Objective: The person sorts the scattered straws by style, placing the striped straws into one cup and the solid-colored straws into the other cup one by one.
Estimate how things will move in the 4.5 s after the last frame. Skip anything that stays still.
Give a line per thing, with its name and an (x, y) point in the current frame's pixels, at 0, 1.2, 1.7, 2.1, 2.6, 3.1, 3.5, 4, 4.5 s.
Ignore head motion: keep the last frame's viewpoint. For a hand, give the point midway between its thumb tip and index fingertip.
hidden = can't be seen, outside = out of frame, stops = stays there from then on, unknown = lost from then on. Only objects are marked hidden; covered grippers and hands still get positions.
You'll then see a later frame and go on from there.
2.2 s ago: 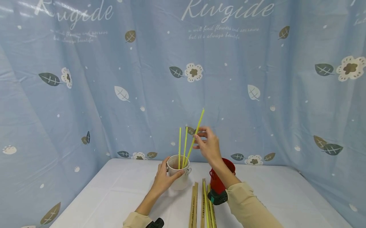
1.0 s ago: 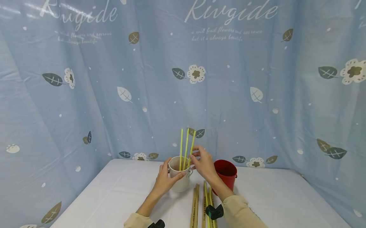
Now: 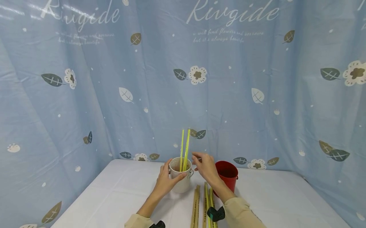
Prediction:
right hand: (191, 157) (204, 200) (205, 202) (204, 204) (205, 205) (205, 203) (205, 201) (206, 199) (206, 197)

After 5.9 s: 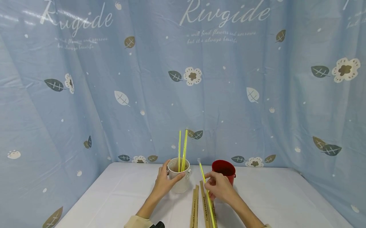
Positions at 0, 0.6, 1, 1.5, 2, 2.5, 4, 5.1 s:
yellow straw: (208, 195) (207, 191) (204, 190) (202, 188) (199, 183) (195, 168) (191, 141) (180, 152)
right hand: (203, 184) (203, 179) (201, 177) (200, 176) (198, 167) (196, 155) (191, 133) (180, 153)

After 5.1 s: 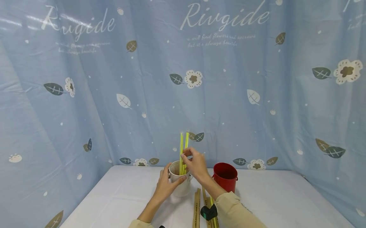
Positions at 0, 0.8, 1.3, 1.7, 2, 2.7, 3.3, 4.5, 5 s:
right hand: (180, 155) (184, 161) (192, 172) (200, 187) (206, 199) (209, 202) (208, 205) (207, 208) (206, 209)

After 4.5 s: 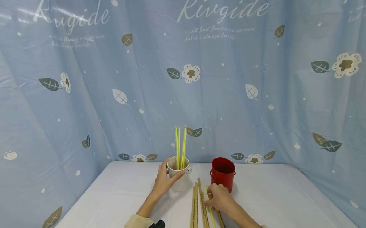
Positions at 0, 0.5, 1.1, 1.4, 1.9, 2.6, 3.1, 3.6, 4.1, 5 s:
yellow straw: (210, 210) (209, 210) (209, 209) (209, 209) (209, 208) (208, 202) (208, 200) (205, 193) (203, 190) (197, 174)
right hand: (205, 203) (204, 204) (204, 204) (203, 204) (204, 203) (205, 197) (203, 191) (202, 182) (200, 181) (196, 159)

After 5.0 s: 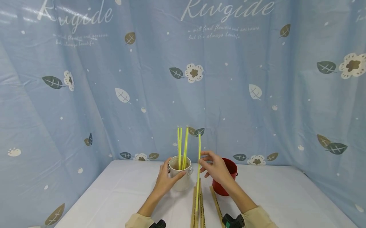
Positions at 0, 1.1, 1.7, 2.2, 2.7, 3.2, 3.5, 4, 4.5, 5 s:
yellow straw: (198, 174) (195, 147) (196, 135) (191, 138) (183, 145) (178, 149) (178, 149) (176, 148) stops
right hand: (198, 159) (197, 137) (197, 127) (191, 132) (181, 144) (177, 151) (177, 153) (176, 156) (176, 157) (183, 158)

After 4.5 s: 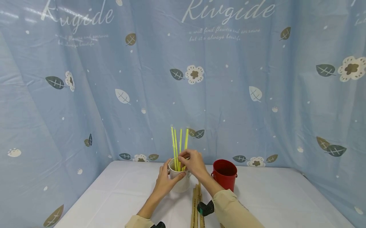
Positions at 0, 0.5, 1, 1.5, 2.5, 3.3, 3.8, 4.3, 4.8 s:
left hand: (176, 167) (176, 167) (176, 167) (176, 167) (173, 166) (179, 158) (192, 169) (202, 187) (195, 202)
right hand: (177, 159) (183, 159) (186, 166) (195, 173) (207, 167) (220, 163) (223, 167) stops

